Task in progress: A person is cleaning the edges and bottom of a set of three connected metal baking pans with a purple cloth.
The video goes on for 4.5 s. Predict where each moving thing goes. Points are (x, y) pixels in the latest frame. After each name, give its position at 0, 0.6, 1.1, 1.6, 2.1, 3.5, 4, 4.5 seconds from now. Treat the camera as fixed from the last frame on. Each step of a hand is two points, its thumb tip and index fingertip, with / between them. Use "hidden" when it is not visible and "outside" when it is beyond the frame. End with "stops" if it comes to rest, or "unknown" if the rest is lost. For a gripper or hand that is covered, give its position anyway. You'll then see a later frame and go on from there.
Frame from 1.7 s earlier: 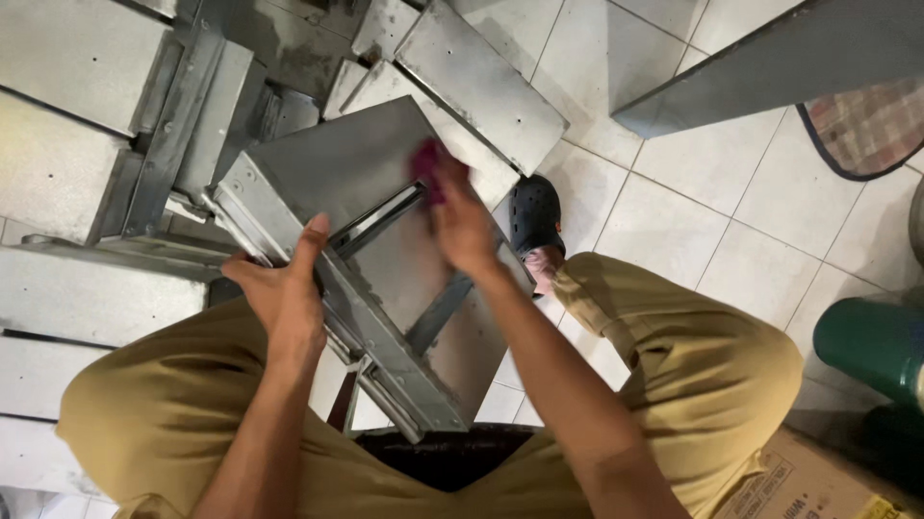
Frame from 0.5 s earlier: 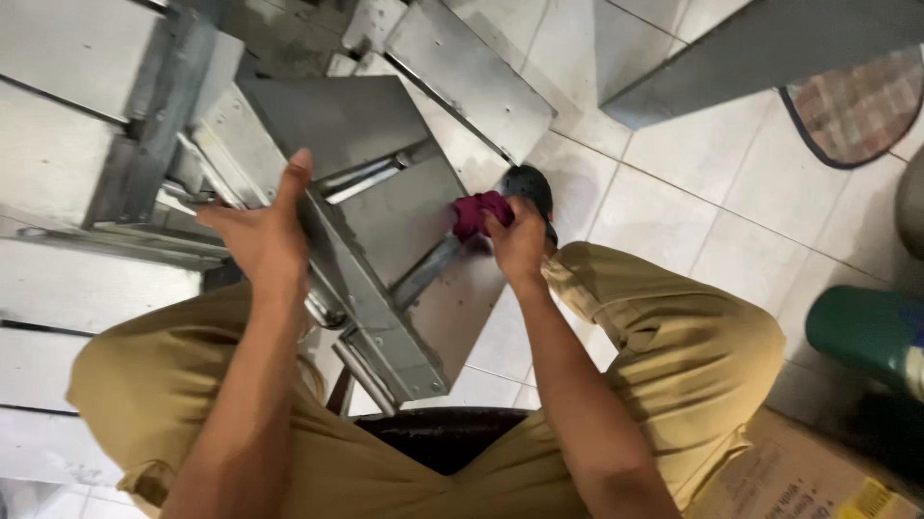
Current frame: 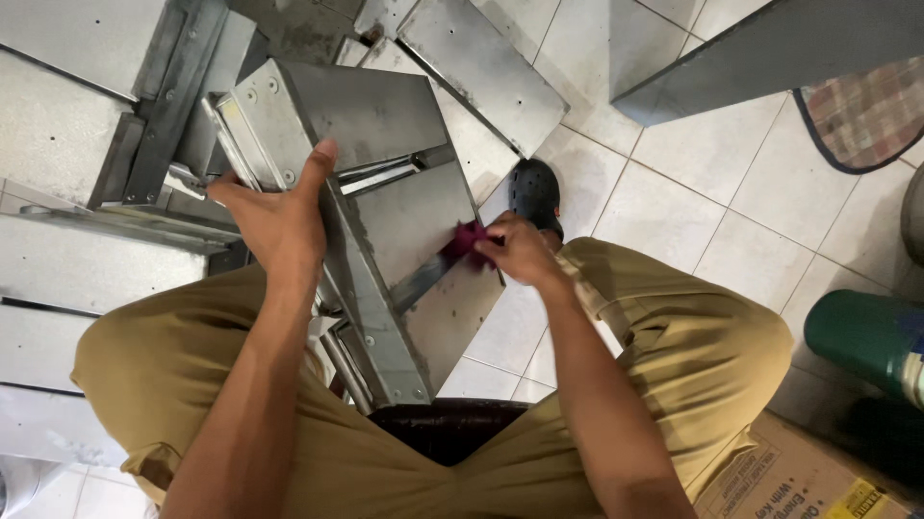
purple cloth: (466, 241) (457, 257) (406, 301) (454, 253) (484, 221) (443, 247) (465, 230) (489, 238)
left hand: (332, 142)/(242, 172) (328, 147)/(241, 173) (322, 145)/(239, 176) (321, 146)/(247, 182) (318, 145)/(243, 186) (313, 150)/(245, 189) stops
right hand: (479, 249)/(481, 243) (463, 257)/(464, 239) (408, 306)/(414, 282) (446, 261)/(448, 249) (488, 224)/(494, 207) (455, 251)/(456, 237) (475, 233)/(464, 212) (491, 261)/(497, 232)

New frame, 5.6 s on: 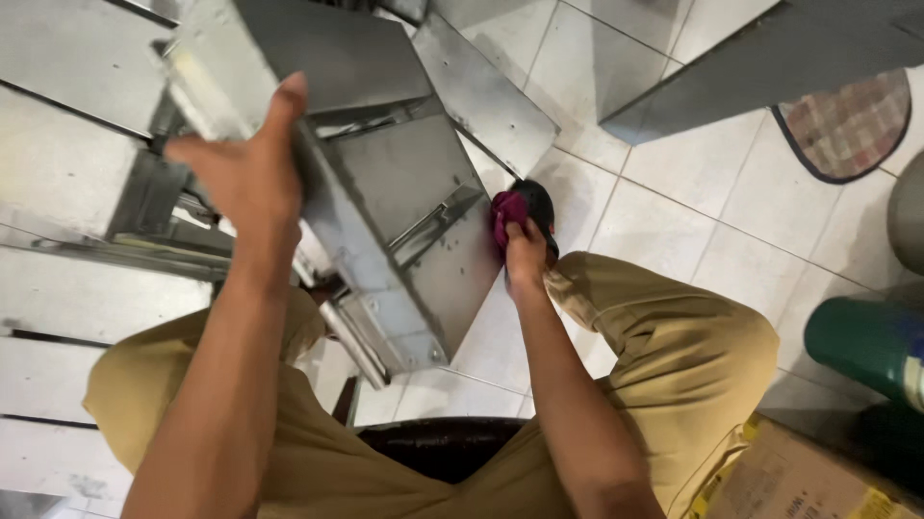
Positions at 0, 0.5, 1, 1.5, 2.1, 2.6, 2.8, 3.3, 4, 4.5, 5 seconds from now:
set of three connected metal baking pans: (344, 180) (356, 168) (364, 168) (362, 173) (369, 247) (357, 240) (384, 204) (385, 187) (375, 196) (378, 190) (371, 192)
purple cloth: (507, 216) (409, 259) (477, 284) (466, 330) (409, 296) (423, 255) (455, 203) (363, 99) (294, 12) (292, 12) (440, 203)
left hand: (302, 88)/(220, 125) (342, 73)/(257, 114) (340, 78)/(258, 120) (340, 84)/(247, 126) (389, 163)/(280, 191) (333, 160)/(248, 207) (317, 161)/(291, 168) (337, 149)/(284, 91) (333, 148)/(269, 95) (338, 147)/(282, 92) (338, 150)/(284, 97)
right hand: (511, 228)/(507, 221) (429, 287)/(409, 253) (476, 301)/(482, 277) (452, 334)/(462, 324) (410, 291)/(424, 240) (407, 282)/(439, 225) (439, 233)/(459, 199) (375, 114)/(360, 61) (306, 51)/(283, 31) (311, 18)/(301, 7) (449, 207)/(443, 187)

